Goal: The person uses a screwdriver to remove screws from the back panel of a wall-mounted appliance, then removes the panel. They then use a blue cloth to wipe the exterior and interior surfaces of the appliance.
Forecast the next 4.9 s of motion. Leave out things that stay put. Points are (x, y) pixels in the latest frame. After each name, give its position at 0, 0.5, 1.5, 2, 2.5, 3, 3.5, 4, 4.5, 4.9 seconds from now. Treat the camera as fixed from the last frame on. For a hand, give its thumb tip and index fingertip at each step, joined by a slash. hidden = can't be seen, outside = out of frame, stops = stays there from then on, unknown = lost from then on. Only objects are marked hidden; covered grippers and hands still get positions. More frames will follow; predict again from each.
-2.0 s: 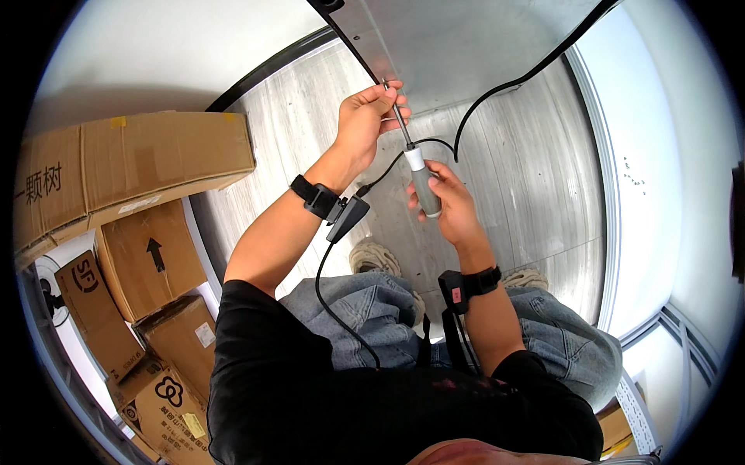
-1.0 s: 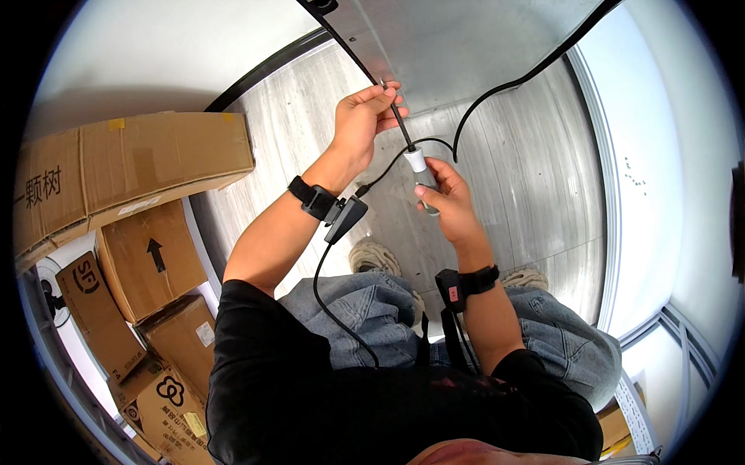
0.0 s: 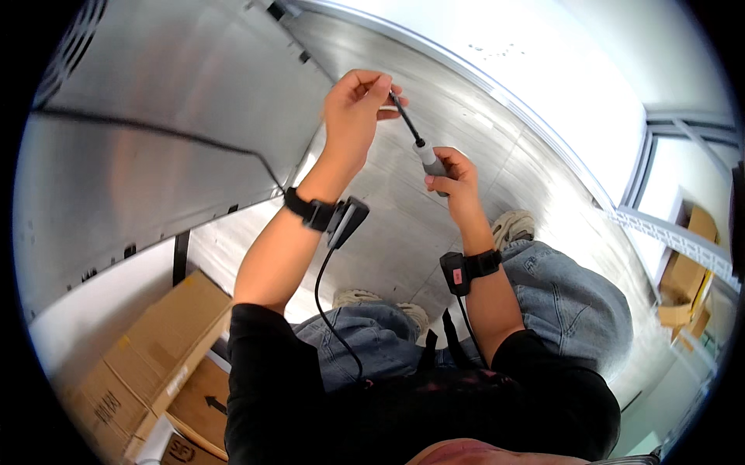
gray-handled screwdriver: (424, 151) (487, 146) (353, 203) (313, 223) (312, 222) (313, 220) stops
small metal screw: (390, 90) (464, 53) hidden hidden hidden hidden hidden hidden hidden hidden
left hand: (385, 77)/(391, 80) (463, 59)/(462, 57) (298, 180)/(313, 168) (268, 203)/(275, 193) (267, 197)/(275, 188) (267, 197)/(275, 188) (273, 193)/(277, 193) stops
right hand: (426, 179)/(427, 155) (479, 165)/(484, 152) (367, 221)/(355, 199) (328, 231)/(328, 227) (329, 225)/(326, 229) (333, 221)/(328, 230) (323, 228)/(326, 222) (327, 234)/(329, 218) (332, 232)/(331, 216) (331, 226)/(332, 220)

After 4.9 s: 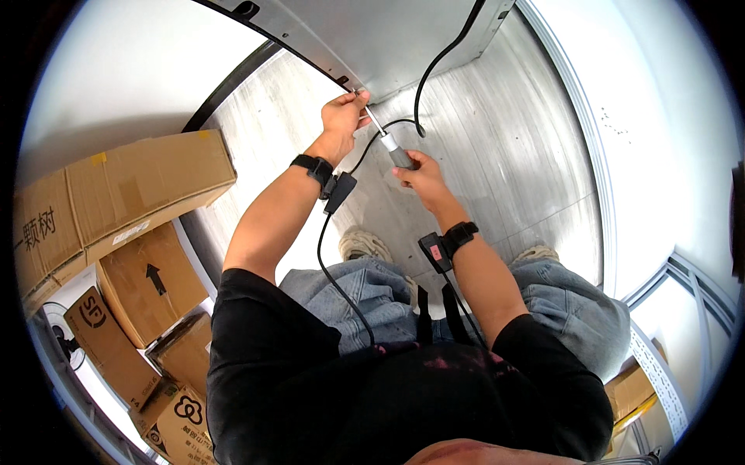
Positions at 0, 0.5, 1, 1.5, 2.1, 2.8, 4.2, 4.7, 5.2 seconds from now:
gray-handled screwdriver: (388, 142) (390, 142) (389, 142) (388, 144) (448, 138) (551, 164) (500, 99) (502, 89) (506, 88)
small metal screw: (355, 92) (356, 93) (355, 91) (357, 97) (413, 90) (583, 97) hidden hidden hidden
left hand: (363, 96)/(363, 97) (366, 96)/(363, 96) (363, 97)/(366, 95) (359, 94)/(365, 97) (415, 80)/(421, 84) (582, 97)/(582, 95) (479, 48)/(485, 49) (481, 42)/(487, 42) (488, 43)/(488, 45)
right hand: (397, 161)/(397, 156) (396, 164)/(398, 156) (389, 166)/(397, 144) (389, 170)/(396, 154) (445, 165)/(448, 143) (542, 178)/(547, 171) (518, 121)/(511, 116) (524, 112)/(512, 110) (522, 108)/(521, 106)

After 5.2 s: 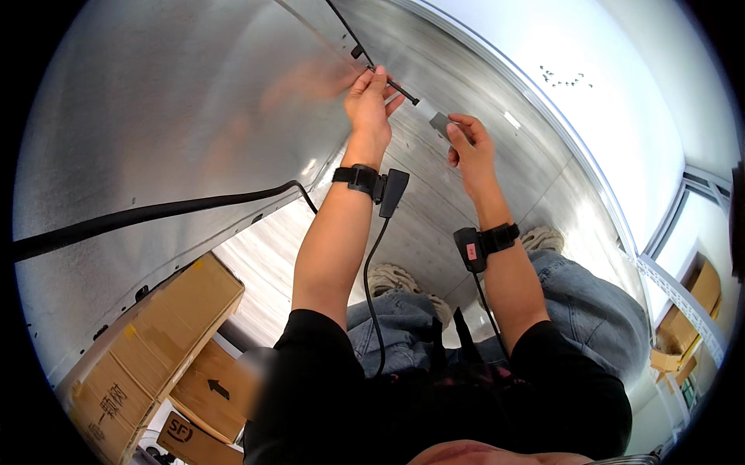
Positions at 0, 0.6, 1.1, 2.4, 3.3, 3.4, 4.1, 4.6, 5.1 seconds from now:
gray-handled screwdriver: (424, 109) (418, 116) (423, 113) (409, 116) (417, 115) (417, 114) (414, 118) (418, 112) (418, 113)
right hand: (449, 125)/(450, 118) (444, 125)/(429, 142) (456, 129)/(438, 128) (426, 142)/(425, 125) (428, 137)/(428, 121) (427, 135)/(430, 117) stops

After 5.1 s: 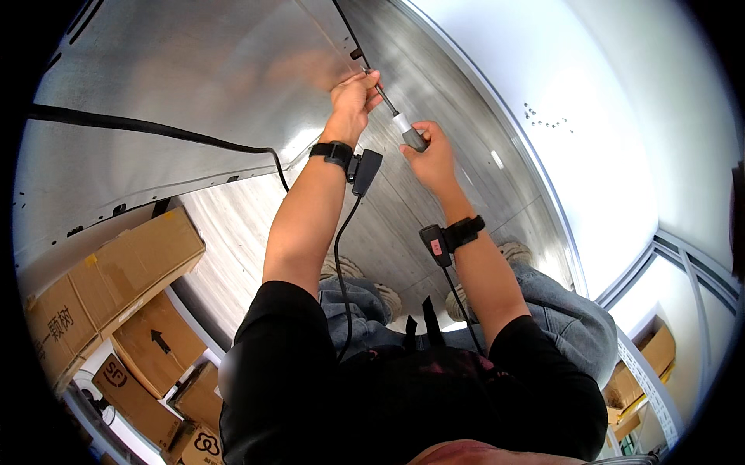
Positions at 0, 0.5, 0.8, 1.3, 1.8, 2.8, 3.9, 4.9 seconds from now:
gray-handled screwdriver: (400, 121) (402, 122) (400, 125) (434, 137) (489, 176) (400, 139) (403, 130) (402, 131)
small metal screw: (365, 71) (365, 70) (367, 76) (414, 83) (508, 97) hidden hidden hidden
left hand: (373, 72)/(373, 73) (368, 74)/(372, 72) (366, 73)/(373, 74) (414, 77)/(418, 79) (507, 99)/(508, 96) (378, 101)/(388, 100) (378, 93)/(379, 92) (380, 93)/(381, 92)
right hand: (402, 144)/(413, 125) (404, 147)/(414, 124) (399, 150)/(412, 129) (429, 158)/(442, 144) (474, 190)/(488, 183) (405, 166)/(412, 149) (420, 144)/(419, 143) (409, 152)/(418, 139)

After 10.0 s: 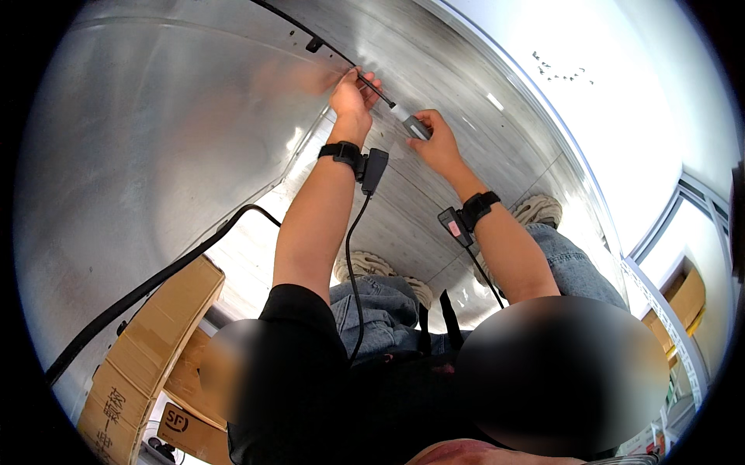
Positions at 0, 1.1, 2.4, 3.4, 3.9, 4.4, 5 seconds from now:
gray-handled screwdriver: (398, 112) (511, 137) (325, 207) stops
small metal screw: (356, 73) (516, 51) hidden hidden hidden hidden hidden
left hand: (353, 71)/(361, 69) (512, 55)/(515, 43) (282, 181)/(286, 172) (282, 177)/(284, 173) (288, 174)/(285, 173) stops
right hand: (407, 140)/(416, 118) (504, 163)/(512, 150) (341, 220)/(340, 215) (343, 209)/(339, 220) (334, 221)/(340, 207) (347, 223)/(345, 203) (339, 232)/(342, 209)

